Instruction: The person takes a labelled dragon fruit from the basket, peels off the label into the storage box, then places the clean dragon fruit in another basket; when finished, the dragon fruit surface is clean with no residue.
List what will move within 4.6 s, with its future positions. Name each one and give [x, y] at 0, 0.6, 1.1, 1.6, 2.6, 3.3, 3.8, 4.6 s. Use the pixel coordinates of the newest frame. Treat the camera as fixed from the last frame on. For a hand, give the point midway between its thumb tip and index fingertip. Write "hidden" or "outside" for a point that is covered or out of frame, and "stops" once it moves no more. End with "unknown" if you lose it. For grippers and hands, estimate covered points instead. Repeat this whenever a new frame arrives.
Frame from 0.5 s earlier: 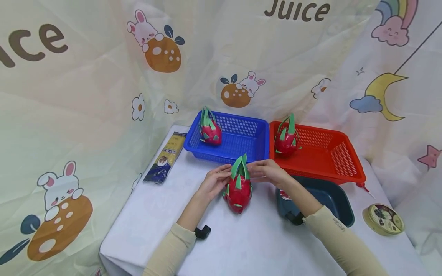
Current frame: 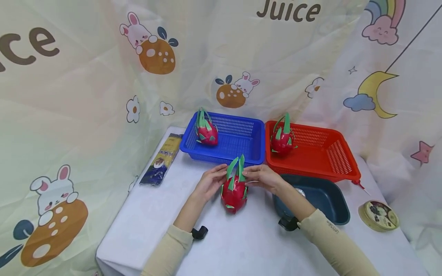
red dragon fruit with green leaves: [234, 192] [256, 177] [290, 154] [299, 149] [313, 142] [307, 144] stops
left hand: [227, 169] [230, 166] [248, 168] [267, 169] [270, 166] [269, 165] [258, 169] [218, 162]
right hand: [244, 173] [267, 158] [306, 133] unknown

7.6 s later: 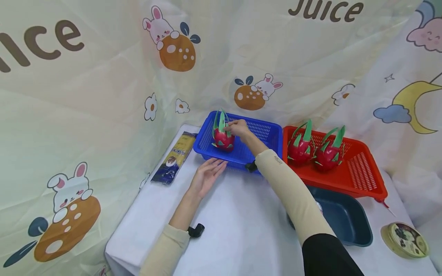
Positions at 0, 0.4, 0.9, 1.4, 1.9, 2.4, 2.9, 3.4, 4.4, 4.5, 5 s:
red dragon fruit with green leaves: [223, 137] [225, 138] [227, 131] [232, 142] [235, 168] [242, 183] [240, 190] [245, 192] [254, 197] stops
round red and white label: hidden hidden hidden hidden hidden hidden [242, 206] [244, 204] [251, 209] [252, 208] [256, 207]
left hand: [217, 160] [216, 160] [214, 159] [220, 162] [220, 154] [227, 165] [230, 170] [236, 173] [258, 180] stops
right hand: [227, 126] [230, 127] [238, 120] [250, 128] [252, 152] [254, 166] [248, 173] [257, 184] [266, 205] stops

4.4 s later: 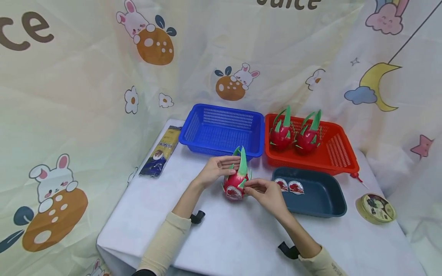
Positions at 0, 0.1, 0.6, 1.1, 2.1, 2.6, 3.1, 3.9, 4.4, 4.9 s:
round red and white label: [233, 192] [235, 192] [239, 190] [237, 191] [243, 192] [247, 191] [253, 180] [284, 183] [294, 194] [291, 201]
right hand: [247, 188] [247, 189] [248, 189] [244, 191] [249, 187] [251, 185] [260, 175] [292, 181] [300, 190] [299, 198]

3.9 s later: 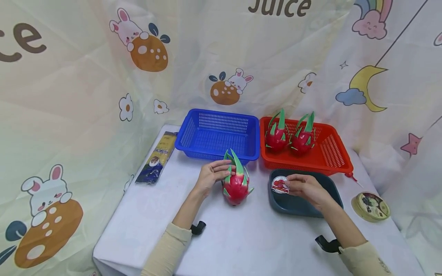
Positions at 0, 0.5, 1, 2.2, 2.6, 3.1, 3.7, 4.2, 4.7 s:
red dragon fruit with green leaves: [235, 186] [236, 186] [236, 186] [235, 186] [235, 187] [234, 187] [234, 187] [243, 185] [264, 171]
round red and white label: [280, 185] [291, 195] [288, 202] stops
right hand: [288, 182] [297, 191] [295, 199] [287, 181] [266, 168] [248, 161] [244, 164] [254, 164] [279, 151]

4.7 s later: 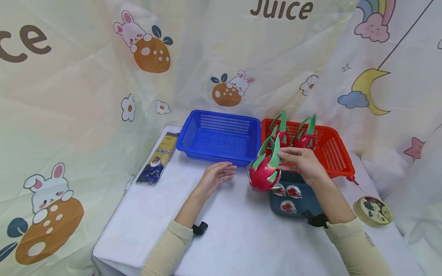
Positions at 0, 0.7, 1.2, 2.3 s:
red dragon fruit with green leaves: [264, 172] [298, 156] [321, 151] [321, 155]
left hand: [231, 165] [250, 169] [258, 165] [263, 161]
right hand: [280, 153] [321, 135] [347, 132] [344, 139]

